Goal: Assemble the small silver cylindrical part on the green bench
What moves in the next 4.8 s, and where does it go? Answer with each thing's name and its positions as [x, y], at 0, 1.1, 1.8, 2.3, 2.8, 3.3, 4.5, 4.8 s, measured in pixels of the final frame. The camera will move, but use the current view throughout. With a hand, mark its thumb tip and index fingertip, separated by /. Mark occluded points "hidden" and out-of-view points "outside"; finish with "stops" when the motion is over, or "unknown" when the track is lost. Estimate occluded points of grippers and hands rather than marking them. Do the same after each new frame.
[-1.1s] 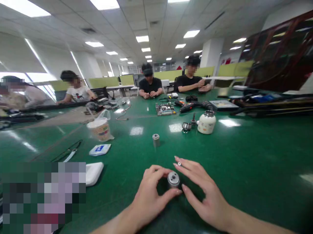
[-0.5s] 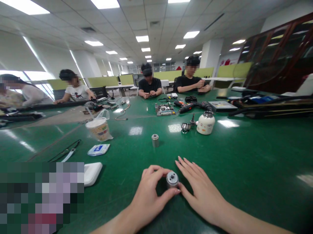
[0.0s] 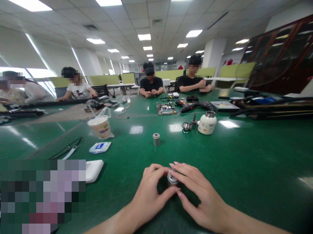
small silver metal cylinder: [173, 179] [173, 178] [178, 186] [177, 184] [168, 174] [177, 182] stops
left hand: [176, 188]/[175, 175] [175, 187]/[175, 173] [182, 199]/[181, 179] [177, 191]/[180, 176] [172, 182]/[171, 169] [180, 195]/[181, 175] [180, 196]/[182, 171] [180, 195]/[182, 170]
right hand: [183, 191]/[171, 173] [184, 193]/[169, 178] [183, 186]/[174, 178] [183, 181]/[181, 182] [180, 171]/[178, 164] [187, 170]/[190, 171] [186, 185]/[189, 192] [188, 181]/[191, 189]

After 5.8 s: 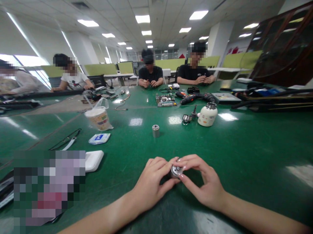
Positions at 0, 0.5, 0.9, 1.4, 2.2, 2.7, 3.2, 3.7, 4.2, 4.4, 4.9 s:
right hand: [183, 174]/[183, 170] [184, 173]/[187, 171] [185, 175]/[189, 173] [183, 174]/[192, 172] [181, 158]/[189, 161] [184, 157]/[190, 161] [184, 169]/[192, 181] [184, 171]/[192, 182] [182, 173]/[189, 182] [180, 176]/[191, 183] [183, 164]/[192, 172]

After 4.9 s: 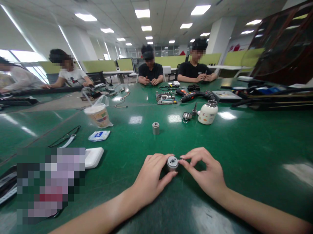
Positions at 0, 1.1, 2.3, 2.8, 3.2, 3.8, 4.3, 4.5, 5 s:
left hand: [175, 175]/[176, 160] [176, 176]/[180, 158] [171, 173]/[171, 152] [169, 170]/[179, 160] [170, 170]/[170, 146] [174, 173]/[169, 153] [171, 172]/[168, 151] [172, 172]/[167, 151] [173, 171]/[170, 149]
right hand: [184, 161]/[192, 169] [184, 166]/[190, 173] [176, 170]/[180, 157] [174, 170]/[173, 158] [175, 170]/[173, 158] [179, 170]/[173, 159] [176, 172]/[172, 159] [176, 172]/[172, 159] [183, 170]/[174, 159]

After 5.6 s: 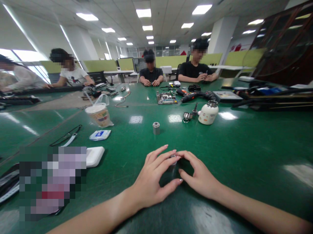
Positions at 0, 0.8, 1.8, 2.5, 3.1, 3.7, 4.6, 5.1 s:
left hand: [178, 182]/[181, 159] [171, 168]/[168, 145] [174, 173]/[171, 154] [175, 177]/[179, 158] [174, 175]/[178, 159] [172, 174]/[180, 168] [172, 173]/[178, 155] [161, 160]/[165, 151]
right hand: [182, 169]/[175, 158] [180, 160]/[182, 161] [180, 161]/[178, 159] [180, 162]/[179, 159] stops

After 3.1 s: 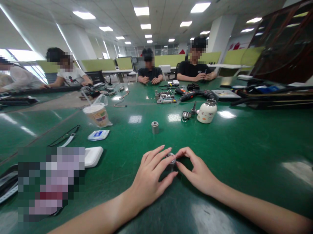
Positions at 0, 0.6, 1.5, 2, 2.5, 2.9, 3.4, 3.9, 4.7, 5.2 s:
small silver metal cylinder: [171, 162] [171, 160] [172, 162] [170, 161] [170, 162] [171, 161] [171, 162] [167, 188] hidden hidden
left hand: [173, 173]/[176, 157] [170, 173]/[179, 167] [170, 172]/[176, 154] [159, 159]/[164, 150] [160, 153]/[163, 150] [168, 158]/[170, 153] [169, 158]/[173, 152] [171, 185]/[171, 175] [168, 194]/[168, 176] [167, 189]/[168, 176]
right hand: [179, 161]/[177, 158] [179, 163]/[177, 158] [179, 163]/[177, 158] [179, 163]/[177, 158] [179, 163]/[176, 158] [179, 164]/[176, 159] [168, 169]/[169, 163] [164, 188]/[171, 175] [162, 199]/[168, 175] [162, 196]/[168, 177]

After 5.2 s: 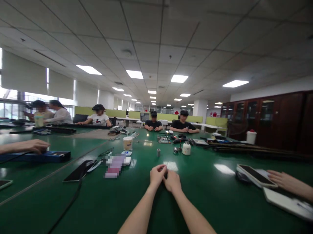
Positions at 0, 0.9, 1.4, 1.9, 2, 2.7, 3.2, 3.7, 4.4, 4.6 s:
left hand: [165, 166]/[165, 166] [167, 167]/[167, 166] [168, 166]/[167, 164] [162, 172]/[161, 171] [161, 171]/[160, 171] [169, 170]/[169, 170] [168, 171]/[168, 170] [169, 172]/[169, 171] [142, 161]/[145, 162] [141, 163]/[143, 163]
right hand: [163, 175]/[165, 171] [162, 175]/[166, 173] [160, 177]/[163, 177] unknown

